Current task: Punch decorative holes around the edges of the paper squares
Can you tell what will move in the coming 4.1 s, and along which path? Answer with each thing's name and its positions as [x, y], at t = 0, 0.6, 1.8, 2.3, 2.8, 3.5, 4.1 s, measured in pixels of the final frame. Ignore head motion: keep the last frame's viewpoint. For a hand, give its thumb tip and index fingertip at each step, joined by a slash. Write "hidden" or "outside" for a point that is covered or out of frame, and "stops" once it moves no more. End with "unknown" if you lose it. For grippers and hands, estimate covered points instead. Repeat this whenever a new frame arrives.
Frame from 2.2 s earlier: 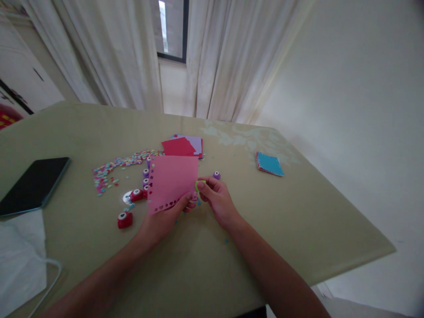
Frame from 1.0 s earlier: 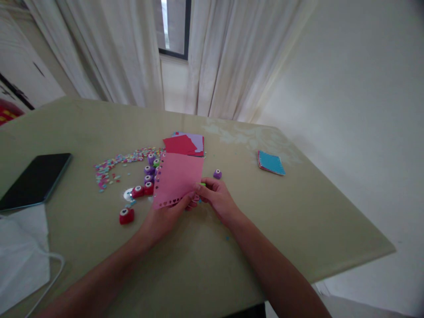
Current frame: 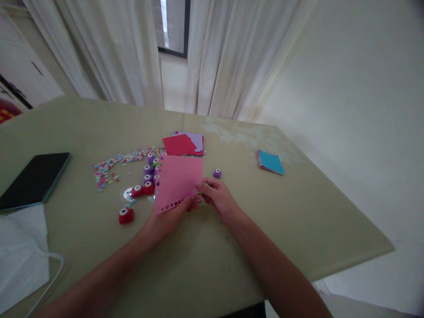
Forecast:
pink paper square with punched edges: [179, 180] [176, 178] [183, 172] [178, 171] [173, 171] [169, 171] [169, 172]
green craft punch: [201, 189] [206, 185] [210, 182] stops
red craft punch: [126, 216] [126, 216] [126, 216] [153, 199] [185, 180] [204, 179] [202, 181]
right hand: [195, 182]/[199, 192] [200, 185]/[198, 181] [151, 209]/[150, 205] unknown

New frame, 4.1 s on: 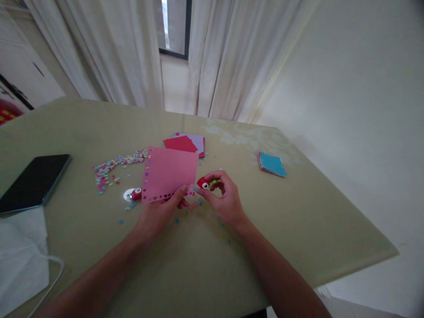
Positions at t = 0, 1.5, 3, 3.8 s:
pink paper square with punched edges: [170, 174] [175, 175] [184, 183] [184, 184]
red craft punch: [203, 184] [202, 184] [202, 193] [200, 195]
left hand: [186, 186]/[185, 202] [190, 189]/[188, 203] [195, 198]/[195, 192] [195, 197]/[196, 195]
right hand: [198, 188]/[205, 181] [196, 189]/[203, 182] [194, 190]/[200, 198] [193, 192]/[195, 204]

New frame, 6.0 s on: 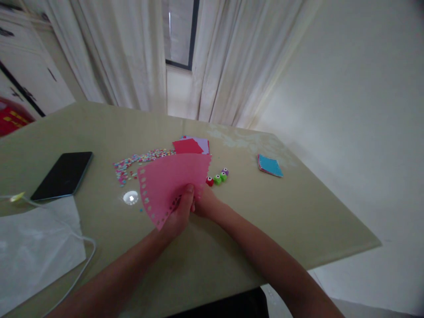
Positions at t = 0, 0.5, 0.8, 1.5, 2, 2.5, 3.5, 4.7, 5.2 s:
pink paper square with punched edges: [171, 183] [178, 171] [179, 171] [177, 172] [184, 163] [191, 165] [188, 166] [190, 167] [192, 169]
red craft punch: hidden [210, 183] [217, 176] [214, 179] [214, 180] stops
left hand: [190, 185]/[191, 206] [197, 184]/[192, 202] [198, 187]/[194, 203] [196, 187]/[200, 191] [199, 180]/[200, 191] [202, 183]/[201, 196] [203, 183]/[202, 198] stops
right hand: [177, 200]/[179, 200] [203, 186]/[202, 185] [213, 178]/[210, 177] [208, 182]/[205, 178] [208, 183]/[205, 182] [208, 185]/[207, 183] [209, 184]/[206, 181] [208, 183]/[207, 182] [211, 178]/[209, 183]

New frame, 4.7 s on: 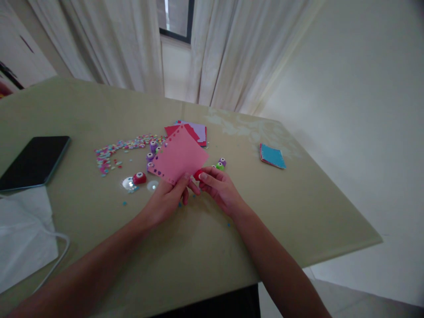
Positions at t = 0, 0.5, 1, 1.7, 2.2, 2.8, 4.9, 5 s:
pink paper square with punched edges: [180, 156] [183, 159] [185, 161] [187, 161] [188, 161] [188, 161] hidden hidden
red craft punch: [199, 176] [201, 175] [202, 175] [201, 178] [200, 179] [200, 180] [211, 156] [211, 156]
red craft punch: [139, 178] [139, 178] [139, 178] [139, 178] [139, 178] [139, 178] hidden [183, 191]
left hand: [192, 174]/[196, 193] [192, 174]/[194, 193] [193, 175]/[195, 193] [201, 177]/[198, 196] stops
right hand: [200, 175]/[200, 173] [203, 170]/[202, 174] [205, 168]/[202, 174] [200, 173]/[201, 179] [198, 175]/[201, 181] [198, 176]/[200, 182] [180, 202]/[174, 194] [184, 199]/[177, 188]

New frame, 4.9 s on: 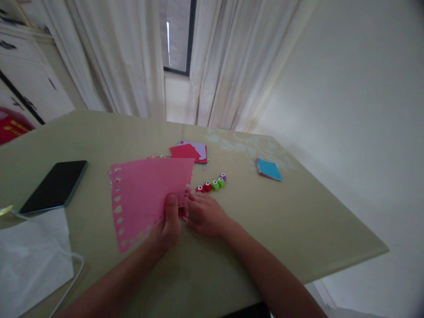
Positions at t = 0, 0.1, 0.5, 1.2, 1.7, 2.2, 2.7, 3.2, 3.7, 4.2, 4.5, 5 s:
pink paper square with punched edges: hidden hidden [159, 192] [164, 183] [176, 175] [178, 172] [179, 174] [182, 175] [186, 177] [188, 178] [187, 176] [186, 174]
red craft punch: hidden [188, 206] [188, 200] [202, 176] [213, 174] [202, 187] stops
right hand: [185, 218]/[180, 210] [189, 215]/[183, 204] [188, 205]/[182, 198] [200, 176]/[197, 173] [216, 173]/[215, 170] [208, 175]/[199, 186] [205, 179]/[200, 188] [208, 176]/[202, 186] [202, 183]/[200, 186] [203, 182]/[202, 189] stops

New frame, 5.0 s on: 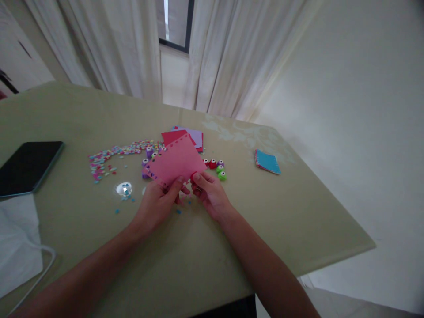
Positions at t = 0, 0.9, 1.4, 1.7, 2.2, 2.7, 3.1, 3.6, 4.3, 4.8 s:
pink paper square with punched edges: [176, 163] [178, 166] [174, 164] [172, 163] [173, 157] [169, 162] [169, 161] [171, 162] [171, 160] [167, 164]
left hand: [185, 178]/[187, 192] [186, 177]/[187, 188] [186, 178]/[187, 190] [186, 177]/[187, 189] [179, 174]/[179, 189] [186, 178]/[184, 190] [186, 178]/[184, 189] [187, 179]/[185, 191] [184, 178]/[183, 190] [184, 179]/[184, 187]
right hand: [193, 175]/[193, 180] [190, 173]/[191, 178] [199, 168]/[199, 176] [193, 172]/[198, 175] [183, 184]/[186, 176] [191, 174]/[192, 179] stops

